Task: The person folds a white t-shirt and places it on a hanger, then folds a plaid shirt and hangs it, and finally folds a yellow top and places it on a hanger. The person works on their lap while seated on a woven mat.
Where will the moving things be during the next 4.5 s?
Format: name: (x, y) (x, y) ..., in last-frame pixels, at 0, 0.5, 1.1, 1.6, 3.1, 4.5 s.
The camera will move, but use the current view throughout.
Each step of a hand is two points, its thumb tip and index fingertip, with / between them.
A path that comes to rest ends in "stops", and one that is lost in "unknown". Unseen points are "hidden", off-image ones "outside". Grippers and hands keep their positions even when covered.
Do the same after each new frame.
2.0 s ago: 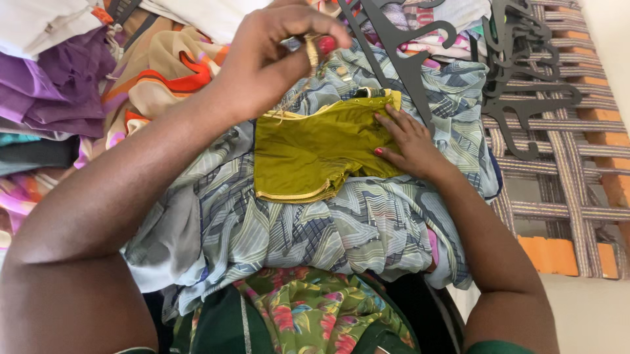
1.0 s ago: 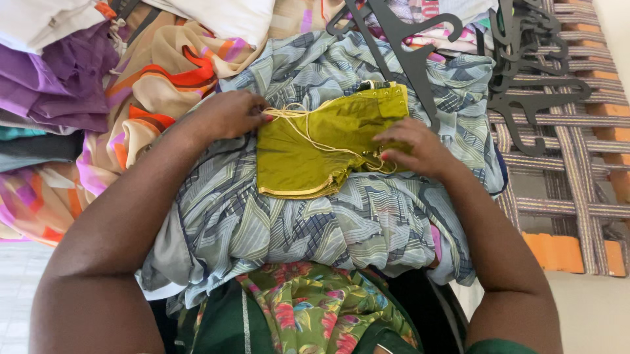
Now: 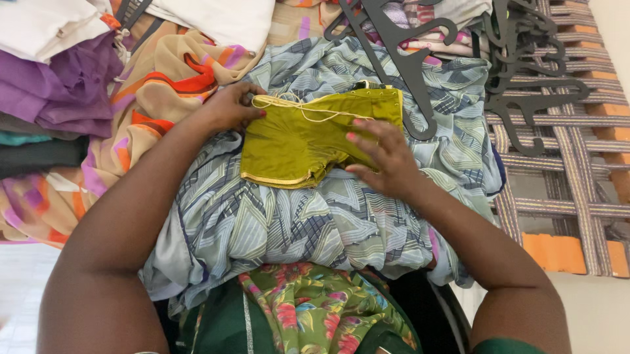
yellow-green top with tie strings: (317, 137) (321, 132) (325, 124) (322, 125) (268, 108) (296, 113)
dark grey plastic hanger: (392, 41) (392, 41) (392, 41) (392, 41) (306, 79) (287, 86)
left hand: (265, 114)/(265, 99) (257, 109)/(268, 95) (253, 107)/(266, 99) (250, 96)/(259, 87) (216, 60)/(185, 36) (305, 156)/(308, 115)
right hand: (348, 171)/(350, 136) (337, 168)/(332, 158) (349, 147)/(352, 114) (351, 147)/(348, 123) (363, 146)/(359, 118) (348, 170)/(338, 131)

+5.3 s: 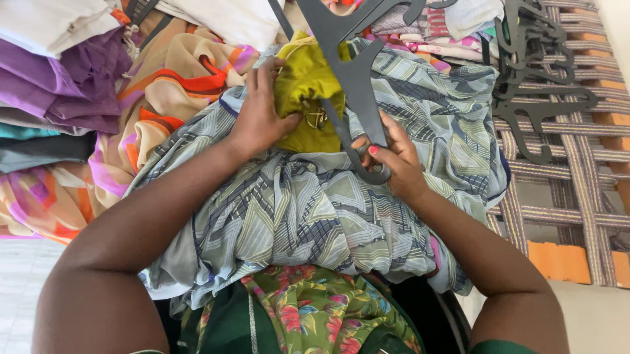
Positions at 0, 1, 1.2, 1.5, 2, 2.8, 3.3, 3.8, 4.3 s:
yellow-green top with tie strings: (308, 93) (323, 100) (330, 85) (313, 91) (346, 72) (500, 43) (506, 46) (405, 39) (291, 124)
dark grey plastic hanger: (333, 41) (336, 38) (355, 23) (323, 38) (414, 37) (552, 45) (578, 35) (458, 26) (287, 46)
left hand: (302, 114)/(280, 54) (302, 98)/(288, 55) (318, 148)/(310, 74) (325, 150)/(332, 93) (255, 71)/(252, 50) (241, 64)/(243, 56) (223, 53)/(226, 45) (269, 76)/(263, 46) (187, 70)/(256, 29)
right hand: (373, 150)/(374, 109) (382, 144)/(379, 110) (390, 140)/(390, 104) (374, 151)/(372, 115) (453, 95)/(445, 74) (559, 99)/(548, 95) (562, 99)/(575, 89) (471, 86)/(481, 58) (421, 124)/(401, 104)

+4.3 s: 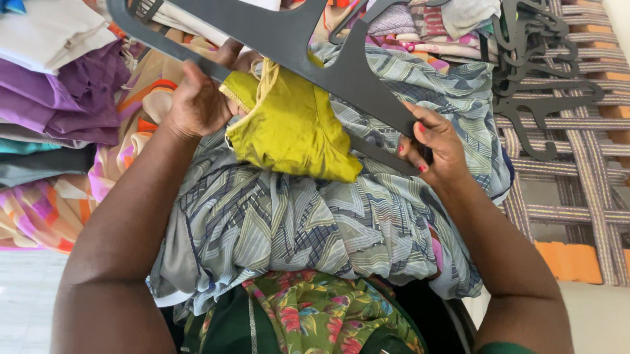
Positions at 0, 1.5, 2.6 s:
yellow-green top with tie strings: (290, 125) (328, 95) (528, 37)
dark grey plastic hanger: (285, 47) (336, 20) (598, 35)
left hand: (187, 72)/(255, 31) (254, 79)/(272, 62) (197, 48)/(188, 25)
right hand: (420, 124)/(400, 104) (427, 113)/(419, 88) (592, 94)/(590, 83)

